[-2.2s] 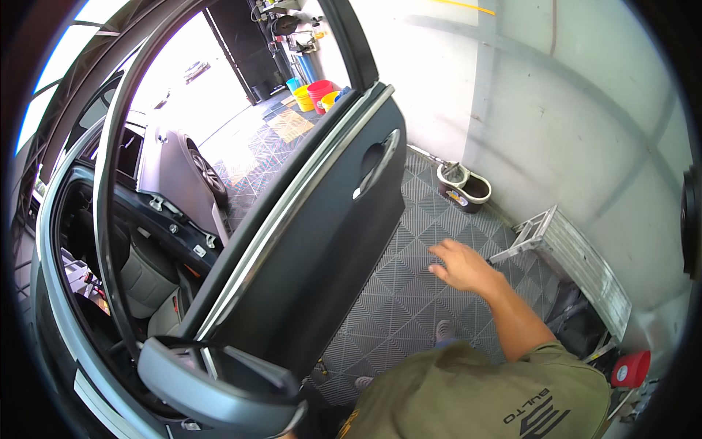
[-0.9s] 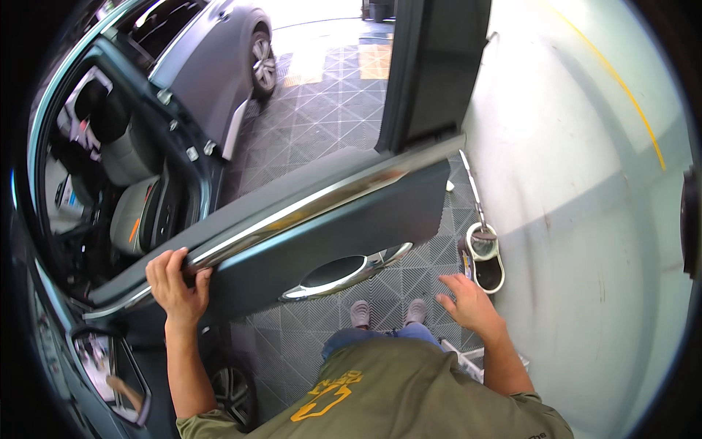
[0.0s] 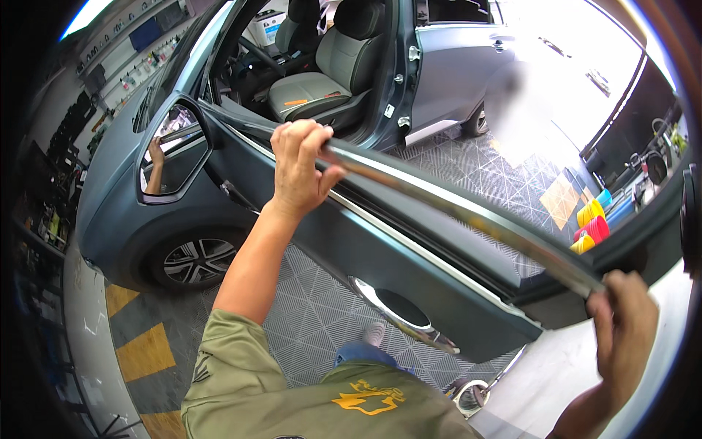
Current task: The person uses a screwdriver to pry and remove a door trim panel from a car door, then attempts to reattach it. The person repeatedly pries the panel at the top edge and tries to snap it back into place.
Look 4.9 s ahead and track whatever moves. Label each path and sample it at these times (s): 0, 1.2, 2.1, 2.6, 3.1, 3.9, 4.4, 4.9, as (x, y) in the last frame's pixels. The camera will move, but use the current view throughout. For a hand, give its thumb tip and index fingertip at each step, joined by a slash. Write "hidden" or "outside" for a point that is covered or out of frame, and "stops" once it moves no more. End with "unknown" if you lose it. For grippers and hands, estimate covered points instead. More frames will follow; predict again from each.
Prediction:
long chrome window trim strip: (455, 206) (432, 193) (372, 242) (414, 191) (366, 225) (396, 245) (373, 253) hidden
left hand: (350, 174)/(327, 133) (311, 164)/(278, 132) (256, 141)/(246, 138) (255, 119)/(241, 115) (260, 142)/(242, 139) (350, 245)/(347, 221) (324, 283)/(314, 270) (379, 406)/(375, 414)
right hand: (587, 300)/(602, 289) (576, 289)/(585, 263) (554, 357)/(557, 328) (602, 305)/(613, 290) (577, 339)/(582, 317) (536, 357)/(537, 342) (517, 348)/(511, 338) (668, 267)/(673, 264)

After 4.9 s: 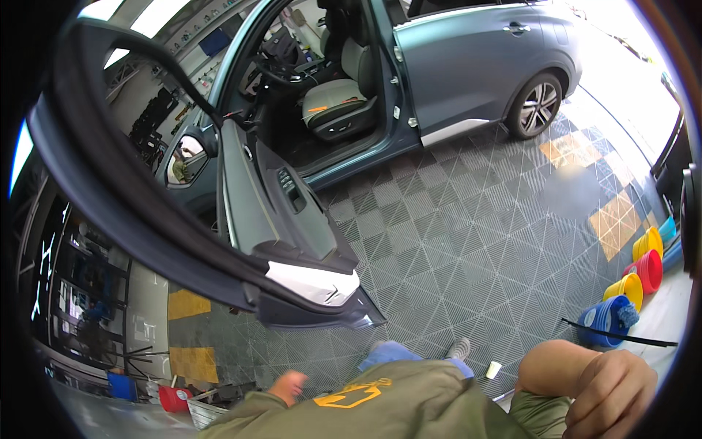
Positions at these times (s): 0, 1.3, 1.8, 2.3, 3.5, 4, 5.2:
left hand: (306, 376)/(303, 382) (332, 142)/(328, 144) (216, 129)/(214, 134) (189, 123)/(199, 124) (218, 122)/(217, 125) (212, 119)/(213, 124) (216, 115)/(210, 125)

